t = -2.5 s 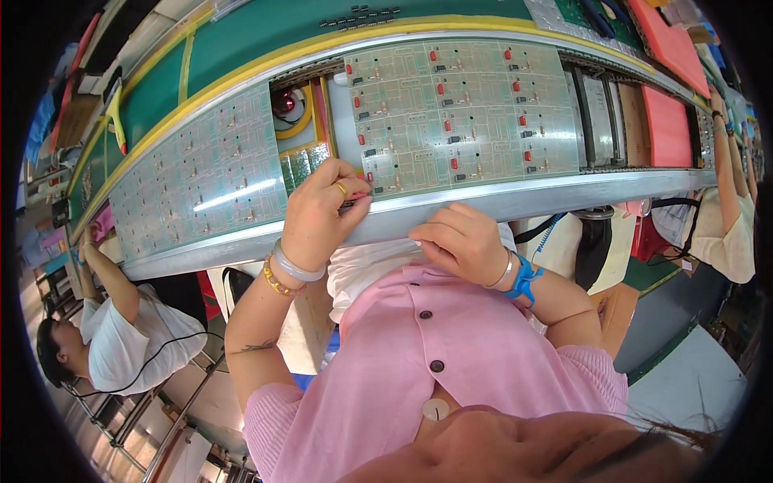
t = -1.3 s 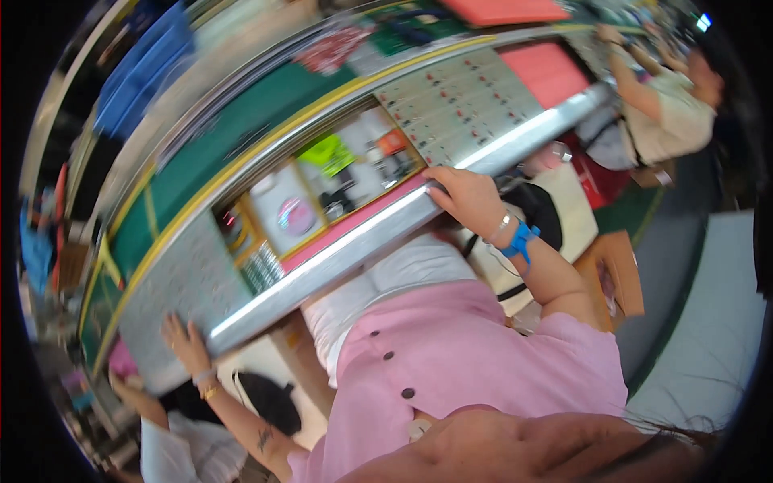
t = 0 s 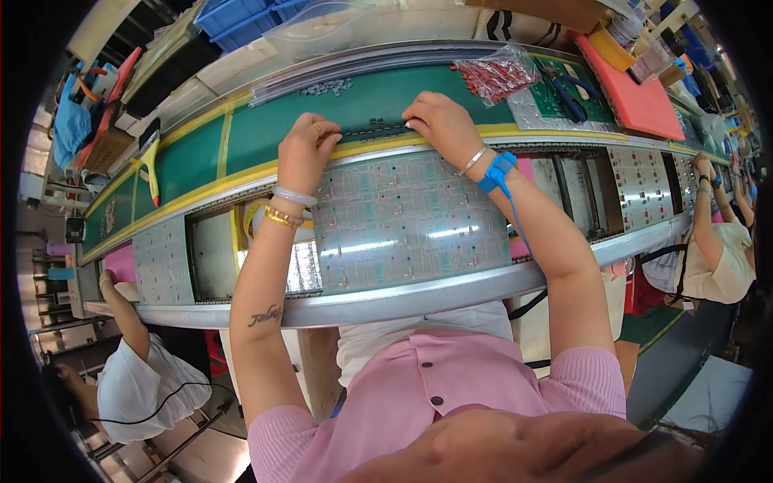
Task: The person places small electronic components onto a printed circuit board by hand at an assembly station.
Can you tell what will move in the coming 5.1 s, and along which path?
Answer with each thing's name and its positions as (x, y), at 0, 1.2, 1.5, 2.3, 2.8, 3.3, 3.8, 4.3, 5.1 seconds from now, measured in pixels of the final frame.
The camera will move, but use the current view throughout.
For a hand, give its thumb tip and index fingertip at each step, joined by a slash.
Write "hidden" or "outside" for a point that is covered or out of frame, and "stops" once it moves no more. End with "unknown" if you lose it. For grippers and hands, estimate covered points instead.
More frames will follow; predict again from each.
small black chip: (403, 122) (447, 176) stops
small black chip: hidden (347, 131) (338, 149) (317, 197) (317, 195) hidden hidden hidden hidden
small black chip: hidden hidden hidden (401, 128) (419, 162) (410, 176) (401, 190) (381, 184) (382, 183)
small black chip: hidden hidden hidden hidden hidden hidden (359, 128) (361, 128) (322, 196)
right hand: (411, 123)/(410, 118) (455, 179)/(454, 171) (454, 180)/(452, 173) (411, 130)/(411, 126) (430, 166)/(432, 159) unknown

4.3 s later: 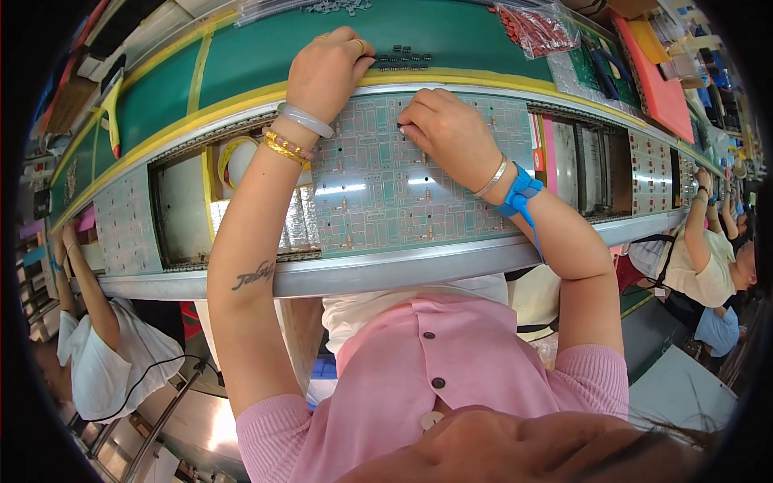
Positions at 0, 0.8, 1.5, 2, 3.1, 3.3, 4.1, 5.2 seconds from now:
small black chip: (374, 58) (324, 136) (319, 171) stops
small black chip: hidden (422, 63) (421, 66) (476, 129) (480, 162) stops
small black chip: hidden hidden hidden hidden (382, 65) (380, 64) (400, 157) (405, 161)
small black chip: hidden hidden hidden hidden hidden hidden (423, 57) (488, 165)
left hand: (370, 60)/(369, 55) (318, 143)/(319, 132) (313, 178)/(313, 169) (352, 108)/(350, 98) (373, 67)/(371, 62) (373, 66)/(370, 60) (388, 167)/(392, 156) (380, 71)/(378, 64)
right hand: (408, 131)/(408, 122) (430, 67)/(428, 61) (427, 68)/(430, 61) (479, 133)/(485, 125) (483, 167)/(484, 158) (483, 168)/(484, 159) (427, 56)/(428, 50) (490, 168)/(495, 160)

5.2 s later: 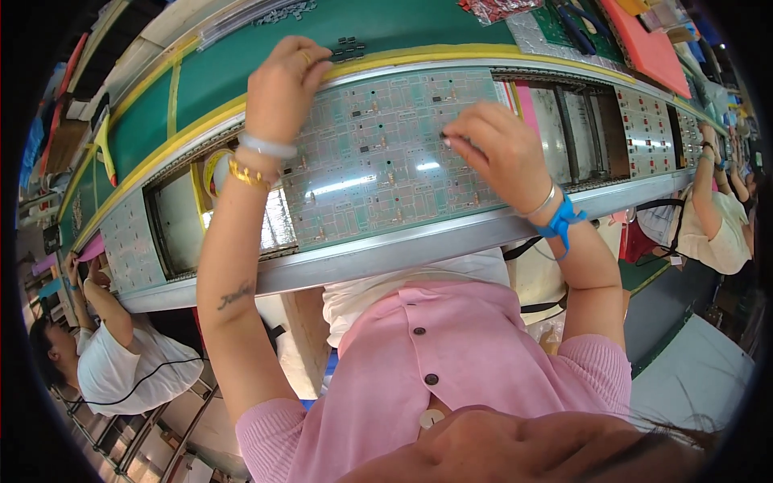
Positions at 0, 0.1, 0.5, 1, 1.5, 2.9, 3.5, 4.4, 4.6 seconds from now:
small black chip: (444, 139) (448, 155) (451, 169) stops
small black chip: hidden (330, 55) (330, 53) (331, 53) (324, 71) hidden (296, 204) stops
small black chip: hidden hidden hidden hidden hidden (377, 71) (379, 72) (373, 186) (372, 187)
left hand: (331, 67)/(329, 61) (325, 57)/(325, 51) (326, 54)/(325, 51) (326, 55)/(324, 53) (319, 78)/(316, 72) unknown
right hand: (453, 142)/(455, 133) (457, 159)/(458, 150) (462, 178)/(460, 169) unknown

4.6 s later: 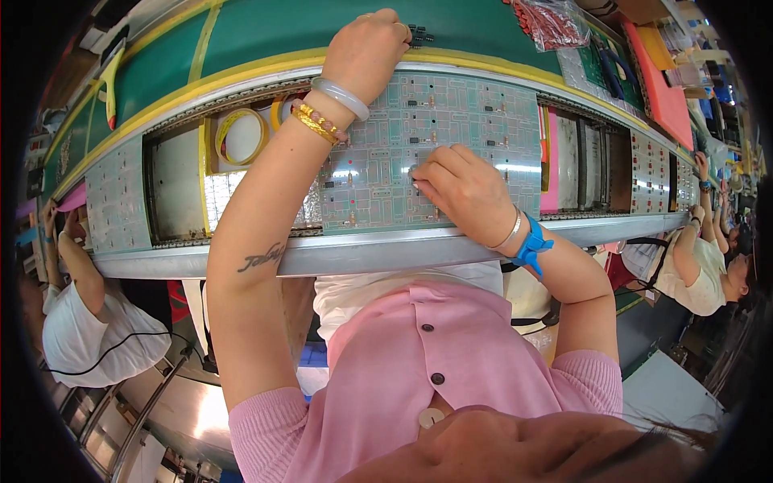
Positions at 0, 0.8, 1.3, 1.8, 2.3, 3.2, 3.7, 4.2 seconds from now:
small black chip: hidden (413, 36) (366, 119) (330, 222) (332, 220) (326, 223) (326, 223) hidden
small black chip: hidden hidden (419, 44) (420, 61) (464, 92) (490, 215) stops
small black chip: hidden hidden hidden hidden hidden (397, 32) (399, 43) (406, 218)
left hand: (405, 44)/(401, 40) (409, 44)/(405, 41) (357, 126)/(356, 117) (323, 232)/(323, 220) (323, 233)/(325, 221) (393, 33)/(391, 29) (393, 45)/(392, 39) (400, 227)/(403, 218)
right hand: (426, 188)/(423, 178) (428, 190)/(424, 179) (429, 50)/(429, 43) (430, 66)/(432, 58) (469, 100)/(475, 91) (496, 219)/(499, 211) (492, 224)/(491, 213) (487, 236)/(487, 220)

